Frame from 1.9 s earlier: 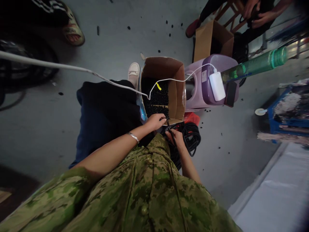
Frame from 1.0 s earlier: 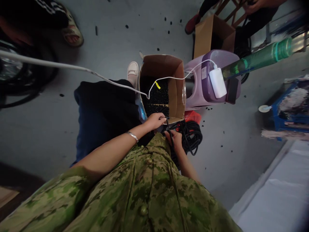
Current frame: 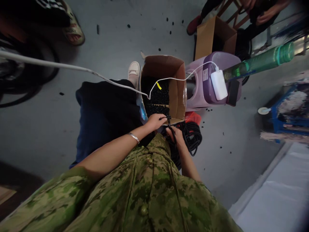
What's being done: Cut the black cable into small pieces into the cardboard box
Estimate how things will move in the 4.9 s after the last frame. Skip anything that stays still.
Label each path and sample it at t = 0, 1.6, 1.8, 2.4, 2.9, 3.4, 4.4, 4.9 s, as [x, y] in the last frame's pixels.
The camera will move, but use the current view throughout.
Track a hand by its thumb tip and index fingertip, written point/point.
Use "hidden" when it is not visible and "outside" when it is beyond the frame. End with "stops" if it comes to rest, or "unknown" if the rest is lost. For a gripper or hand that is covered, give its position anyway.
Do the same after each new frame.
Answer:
left hand: [166, 119]/[167, 119] [167, 122]/[168, 122] [167, 120]/[168, 121] [167, 121]/[168, 123] [165, 116]/[165, 121] [165, 117]/[165, 122] [168, 122]/[168, 126] [168, 122]/[168, 126]

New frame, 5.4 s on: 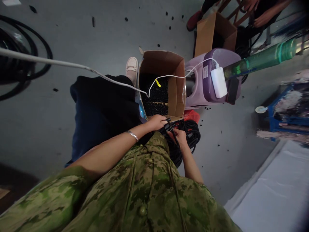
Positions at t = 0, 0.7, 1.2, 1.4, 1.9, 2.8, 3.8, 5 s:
left hand: [167, 122]/[164, 127] [165, 117]/[164, 120] [165, 118]/[165, 121] [165, 119]/[165, 121] [166, 119]/[166, 121] [164, 119]/[164, 122] [165, 118]/[165, 122] [166, 121]/[167, 124]

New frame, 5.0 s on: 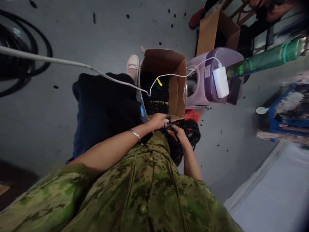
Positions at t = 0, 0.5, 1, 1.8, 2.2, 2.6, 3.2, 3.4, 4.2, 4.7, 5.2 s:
left hand: [167, 121]/[168, 123] [167, 121]/[168, 123] [166, 118]/[167, 120] [167, 114]/[166, 116] [167, 115]/[167, 116] [167, 116]/[167, 117] [167, 117]/[167, 119] stops

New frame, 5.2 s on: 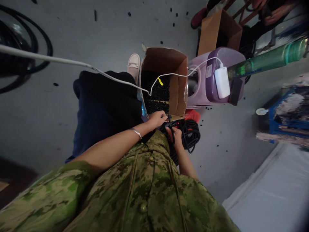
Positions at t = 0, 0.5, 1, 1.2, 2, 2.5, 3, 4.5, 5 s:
black scissors: [171, 127] [172, 126] [169, 127] [168, 128] [177, 124] [177, 121] [176, 126] [171, 127] [169, 128]
left hand: [166, 117]/[166, 119] [167, 118]/[167, 120] [166, 116]/[166, 119] [166, 116]/[166, 118] [169, 115]/[169, 117] [172, 118]/[172, 117] [173, 117]/[173, 118] [173, 118]/[173, 119] [172, 118]/[170, 121]
right hand: [166, 127]/[169, 135] [168, 126]/[170, 133] [165, 127]/[169, 135] [164, 128]/[167, 135] [170, 125]/[170, 125] [171, 121]/[171, 122] [170, 126]/[169, 128] [165, 127]/[166, 127] [163, 127]/[163, 128]

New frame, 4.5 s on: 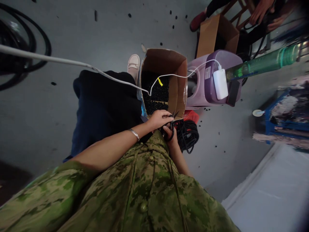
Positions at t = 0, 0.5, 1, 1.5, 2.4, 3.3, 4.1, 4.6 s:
black scissors: [170, 127] [169, 128] [172, 125] [175, 123] [170, 123] [182, 122] stops
black cable: [169, 116] [169, 117] [168, 115] [164, 110] [163, 110] [164, 108] stops
left hand: [172, 119]/[173, 119] [171, 118]/[170, 121] [171, 119]/[167, 123] [166, 110]/[166, 115] [168, 113]/[166, 116] [170, 112]/[169, 114] [172, 115]/[169, 115] [169, 111]/[167, 115]
right hand: [164, 127]/[165, 128] [162, 128]/[163, 128] [165, 124]/[165, 127] [169, 123]/[171, 118] [168, 124]/[172, 117] [185, 116]/[177, 110] [186, 115]/[178, 109] [183, 115]/[175, 109]

